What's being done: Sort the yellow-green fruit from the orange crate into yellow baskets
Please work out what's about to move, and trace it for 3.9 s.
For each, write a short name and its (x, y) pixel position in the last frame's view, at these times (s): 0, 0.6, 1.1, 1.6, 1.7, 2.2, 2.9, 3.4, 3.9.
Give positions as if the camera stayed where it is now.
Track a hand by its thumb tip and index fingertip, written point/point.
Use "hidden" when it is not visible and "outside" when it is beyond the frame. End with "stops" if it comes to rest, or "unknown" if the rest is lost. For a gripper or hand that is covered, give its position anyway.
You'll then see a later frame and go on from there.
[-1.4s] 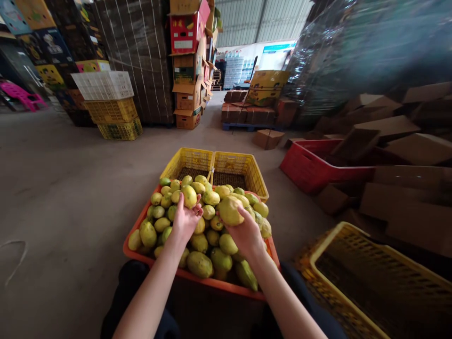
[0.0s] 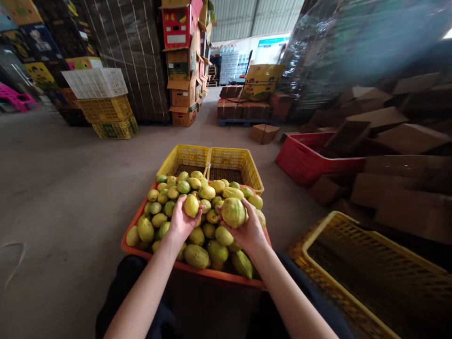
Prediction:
small yellow lemon: (191, 205) (194, 203) (200, 202) (200, 199) (198, 197) (187, 205) (192, 210) (195, 210) (194, 198)
large bumpy green-yellow lemon: (234, 212) (231, 209) (231, 209) (234, 203) (234, 201) (237, 211) (229, 217) (229, 214) (235, 202)
left hand: (187, 197)/(195, 193) (191, 195)/(201, 199) (203, 198)/(192, 193) (202, 200)/(193, 190) (197, 196)/(193, 188) (182, 194)/(194, 193) (188, 198)/(199, 200) (189, 203)/(200, 200) (204, 202)/(190, 190)
right hand: (240, 197)/(229, 201) (236, 197)/(225, 204) (224, 214)/(235, 200) unknown

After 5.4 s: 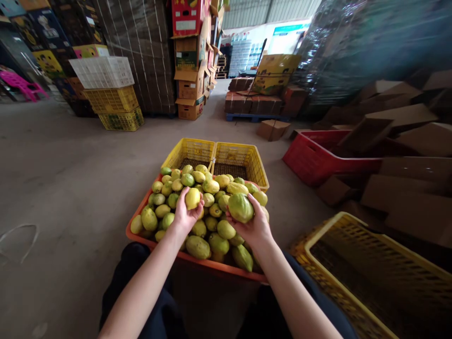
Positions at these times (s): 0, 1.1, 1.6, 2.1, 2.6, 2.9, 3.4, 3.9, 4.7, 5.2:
small yellow lemon: (193, 199) (196, 198) (198, 190) (194, 175) hidden hidden hidden hidden hidden hidden
large bumpy green-yellow lemon: (240, 208) (239, 203) (239, 196) (245, 201) (250, 206) (225, 226) (245, 157) (229, 159) hidden hidden
large dull yellow lemon: hidden hidden hidden hidden hidden (244, 206) (244, 206) (243, 208) (264, 196) (279, 212)
left hand: (189, 188)/(199, 189) (189, 191)/(202, 190) (209, 196)/(199, 184) (196, 167)/(201, 176) (185, 157)/(189, 157) (181, 204)/(181, 204) (174, 207)/(176, 208) (176, 212)/(178, 212) (178, 212)/(179, 213) (185, 216)/(184, 220)
right hand: (245, 193)/(240, 195) (245, 195)/(232, 194) (229, 201)/(248, 189) unknown

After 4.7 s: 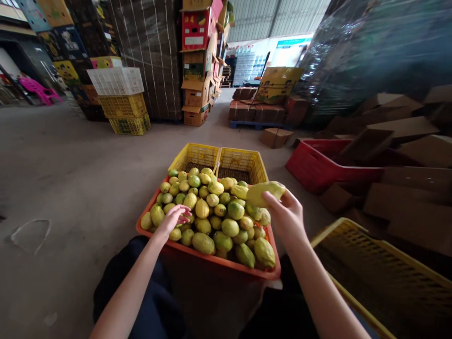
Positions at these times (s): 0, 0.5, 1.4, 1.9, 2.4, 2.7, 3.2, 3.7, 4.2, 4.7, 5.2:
large dull yellow lemon: (266, 194) (279, 209) (273, 214) (245, 221) (248, 214) (243, 218) (237, 216) (236, 220) (238, 217) (239, 220) (235, 213)
yellow lemon with green tip: (216, 188) (216, 188) (218, 186) (221, 192) (226, 206) (217, 206) (213, 214) (213, 215) (218, 216) (211, 211) (206, 211)
left hand: (187, 209)/(188, 211) (193, 214)/(192, 218) (219, 194)/(222, 182) (216, 188)/(216, 189) (225, 204)/(222, 200) (214, 189)/(220, 200) (208, 195)/(217, 202) (208, 192)/(217, 205) (217, 202)/(220, 200) (205, 198)/(214, 203) (202, 198)/(212, 197)
right hand: (262, 191)/(265, 186) (288, 197)/(273, 191) (274, 198)/(268, 196) (246, 204)/(244, 205) (246, 200)/(245, 200) (235, 205)/(235, 201) (243, 213)/(233, 204) (237, 216)/(231, 208) (237, 203)/(238, 205) (240, 209)/(237, 207) (234, 201)/(233, 202)

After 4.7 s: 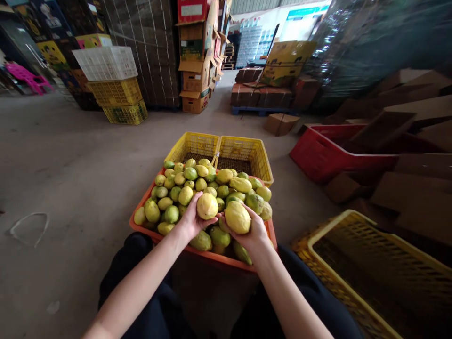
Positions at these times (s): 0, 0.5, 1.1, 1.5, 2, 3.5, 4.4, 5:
large dull yellow lemon: (237, 218) (232, 211) (215, 203) (204, 198) (207, 207) (201, 202) (206, 207) (205, 199)
yellow lemon with green tip: (207, 206) (202, 207) (209, 218) (229, 216) (233, 206) (235, 213) (243, 212) (237, 202)
left hand: (201, 193)/(210, 197) (197, 192)/(208, 192) (205, 197)/(215, 199) (194, 180)/(206, 187) (212, 191)/(208, 194) (195, 188)/(202, 188) (200, 188)/(212, 191) (195, 190)/(209, 189)
right hand: (238, 205)/(235, 203) (232, 197)/(231, 197) (196, 229)/(206, 202) (216, 222)/(228, 200) (223, 211)/(234, 195) (239, 197)/(234, 199) (253, 194)/(239, 197) (244, 193)/(235, 193)

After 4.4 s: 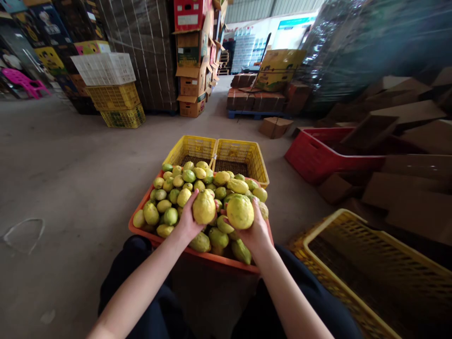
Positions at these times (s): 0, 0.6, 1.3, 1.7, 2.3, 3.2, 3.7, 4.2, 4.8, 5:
large dull yellow lemon: (204, 208) (203, 200) (203, 194) (208, 197) (197, 196) (200, 200) (191, 201) (184, 199) (187, 200) (192, 204)
yellow lemon with green tip: (240, 212) (234, 203) (247, 201) (241, 202) (241, 203) (242, 210) (229, 216) (199, 146) hidden hidden
left hand: (198, 190)/(210, 192) (193, 191)/(206, 191) (211, 200)/(196, 186) (216, 200)/(201, 188) (192, 186)/(207, 188) (190, 189)/(199, 178) (184, 195)/(189, 189) (173, 191)/(178, 184) (178, 194)/(181, 189) (185, 200)/(187, 193)
right hand: (249, 195)/(236, 198) (240, 194)/(231, 194) (233, 204)/(256, 197) (228, 208)/(251, 196) (248, 191)/(236, 193) (257, 196)/(244, 187) (231, 204)/(228, 199) (209, 138)/(206, 137) (235, 179)/(231, 173) (248, 196)/(247, 187)

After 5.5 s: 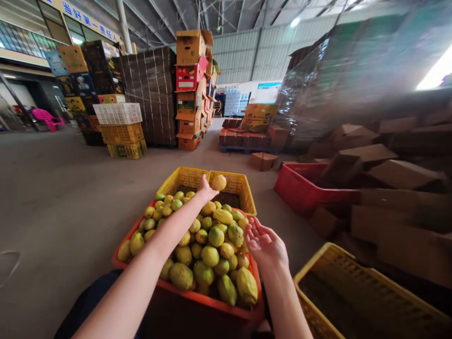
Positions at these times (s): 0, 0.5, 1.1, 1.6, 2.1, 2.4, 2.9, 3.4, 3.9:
large dull yellow lemon: (219, 183) (213, 188) (206, 195) hidden hidden hidden hidden hidden hidden
long yellow lemon: (222, 217) (222, 217) (218, 212) (245, 199) (236, 238) (231, 240) (229, 242) (225, 238) (217, 239)
oval yellow lemon: (167, 270) (167, 270) (167, 270) (167, 270) (167, 270) (167, 270) (147, 261) (140, 261) (145, 228)
left hand: (209, 177)/(215, 178) (174, 233)/(178, 236) (159, 237)/(156, 240) (154, 236)/(153, 239) (155, 252)/(156, 238) (162, 250)/(156, 237) (163, 267)/(150, 254) (150, 271)/(138, 258) (154, 239)/(159, 218)
right hand: (254, 228)/(256, 217) (246, 227)/(248, 222) (217, 198)/(217, 200) (247, 191)/(238, 191) (237, 226)/(228, 221) (232, 228)/(226, 223) (229, 228)/(224, 225) (225, 226)/(221, 224) (218, 225)/(215, 225)

